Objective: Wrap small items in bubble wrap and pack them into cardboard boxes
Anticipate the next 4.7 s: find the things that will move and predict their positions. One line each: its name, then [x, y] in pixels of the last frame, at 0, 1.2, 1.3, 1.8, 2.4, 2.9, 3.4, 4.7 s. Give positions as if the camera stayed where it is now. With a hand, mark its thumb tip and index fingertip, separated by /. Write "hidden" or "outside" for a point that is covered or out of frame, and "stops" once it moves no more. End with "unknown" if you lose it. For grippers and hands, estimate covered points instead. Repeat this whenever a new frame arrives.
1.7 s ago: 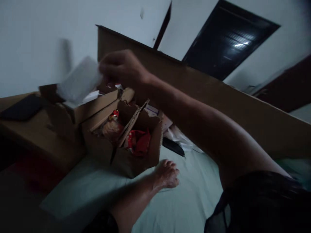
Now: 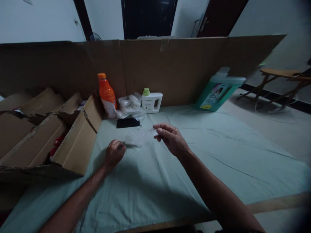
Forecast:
long bubble wrap strip: [139, 137] [161, 154] [160, 155] [155, 149] [152, 158] [152, 158] [166, 146] [184, 153]
cardboard box with red packets: [61, 148] [61, 148] [61, 148] [61, 148] [61, 148] [62, 148] [104, 163] [133, 125]
left hand: [122, 146]/[124, 149] [155, 186]/[152, 186] [153, 187]/[151, 185] [158, 186]/[154, 171] [94, 187]/[90, 175] [67, 159]/[64, 156] [62, 215]/[64, 215] [122, 143]/[118, 138]
right hand: [156, 130]/[154, 128] [157, 125]/[155, 114] [157, 127]/[157, 115] [176, 176]/[171, 165] [175, 182]/[169, 175] [169, 183]/[163, 170] [195, 164]/[191, 161] [154, 141]/[154, 132]

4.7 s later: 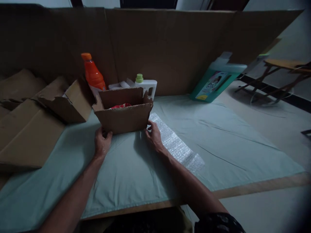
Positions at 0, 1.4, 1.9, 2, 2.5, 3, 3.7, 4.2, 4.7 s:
long bubble wrap strip: [175, 143] [175, 143] [175, 143] [175, 143] [165, 135] [167, 143] [166, 162] [159, 194] [153, 201]
left hand: [111, 132]/[108, 127] [112, 134]/[108, 126] [112, 134]/[107, 125] [112, 134]/[106, 125] [110, 133]/[101, 125] [105, 136]/[95, 128] [144, 198]/[153, 181] outside outside
right hand: [146, 131]/[145, 122] [141, 133]/[143, 119] [139, 133]/[142, 119] [139, 132]/[142, 120] [178, 153]/[174, 146] [186, 161]/[185, 150] [189, 189]/[180, 172] [178, 188]/[174, 181] [149, 145]/[146, 141]

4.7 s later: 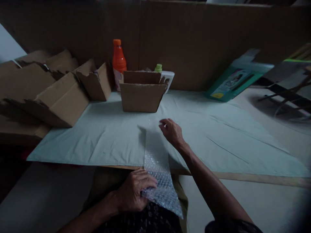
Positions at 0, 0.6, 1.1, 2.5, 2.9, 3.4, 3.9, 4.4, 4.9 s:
long bubble wrap strip: [158, 168] [142, 138] [142, 138] [144, 142] [143, 144] [142, 141] [142, 142] [140, 140] [138, 147]
left hand: [153, 193]/[158, 191] [136, 155]/[136, 141] [142, 161]/[144, 150] [138, 152]/[140, 146] [138, 157]/[141, 148] [138, 146]/[136, 138] [137, 140]/[136, 135] [131, 143]/[126, 136] [138, 149]/[129, 135]
right hand: [161, 125]/[159, 122] [153, 144]/[150, 138] [151, 149]/[148, 141] [153, 156]/[151, 149] [151, 156]/[148, 150] [149, 153]/[146, 145] [146, 152]/[145, 143] [147, 143]/[145, 138] [146, 151]/[142, 143]

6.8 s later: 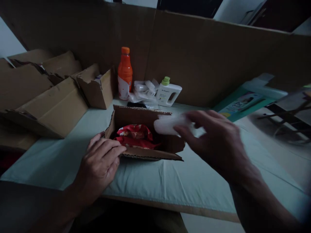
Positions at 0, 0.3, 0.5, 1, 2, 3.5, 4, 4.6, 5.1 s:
long bubble wrap strip: [170, 125] [166, 128] [164, 130] [159, 134] [241, 157] hidden hidden hidden hidden
cardboard box with red packets: [141, 136] [140, 136] [141, 136] [140, 138] [222, 156] hidden [279, 133] [287, 134] [249, 126]
left hand: [115, 152]/[127, 150] [116, 152]/[127, 149] [117, 151]/[129, 147] [112, 158]/[99, 138] [183, 162]/[176, 143] [212, 169]/[218, 155] [213, 169]/[218, 161] [213, 170]/[218, 163] [223, 184]/[218, 168]
right hand: [176, 126]/[179, 122] [154, 128]/[155, 131] [152, 132]/[152, 133] [195, 149]/[194, 137] [227, 177]/[228, 171] unknown

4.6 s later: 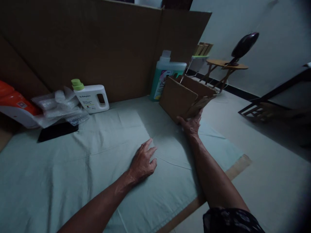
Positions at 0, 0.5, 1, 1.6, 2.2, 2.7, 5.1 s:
cardboard box with red packets: [186, 100] [123, 117] stops
cardboard box with white and purple packs: [6, 129] [6, 129] [6, 129] outside outside outside hidden
left hand: [154, 160]/[158, 149] [164, 172]/[160, 154] outside outside outside unknown
right hand: [177, 117]/[202, 108] [178, 144]/[179, 145] [121, 170]/[121, 157] [84, 206]/[79, 191] [85, 206]/[78, 193] [60, 190]/[56, 172] [129, 155]/[123, 148]

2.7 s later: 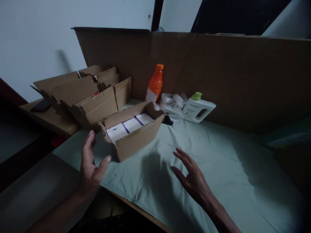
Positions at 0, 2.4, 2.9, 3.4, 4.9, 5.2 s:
cardboard box with white and purple packs: [133, 131] hidden [174, 149] [178, 132] [179, 129] [179, 129]
short bubble wrap sheet: hidden hidden [223, 172] [223, 172] [170, 169] [167, 170]
right hand: [172, 166]/[172, 152] [226, 187]/[219, 175] [197, 183]/[197, 169] [191, 155]/[191, 146] [181, 171]/[185, 167] [185, 177]/[186, 179]

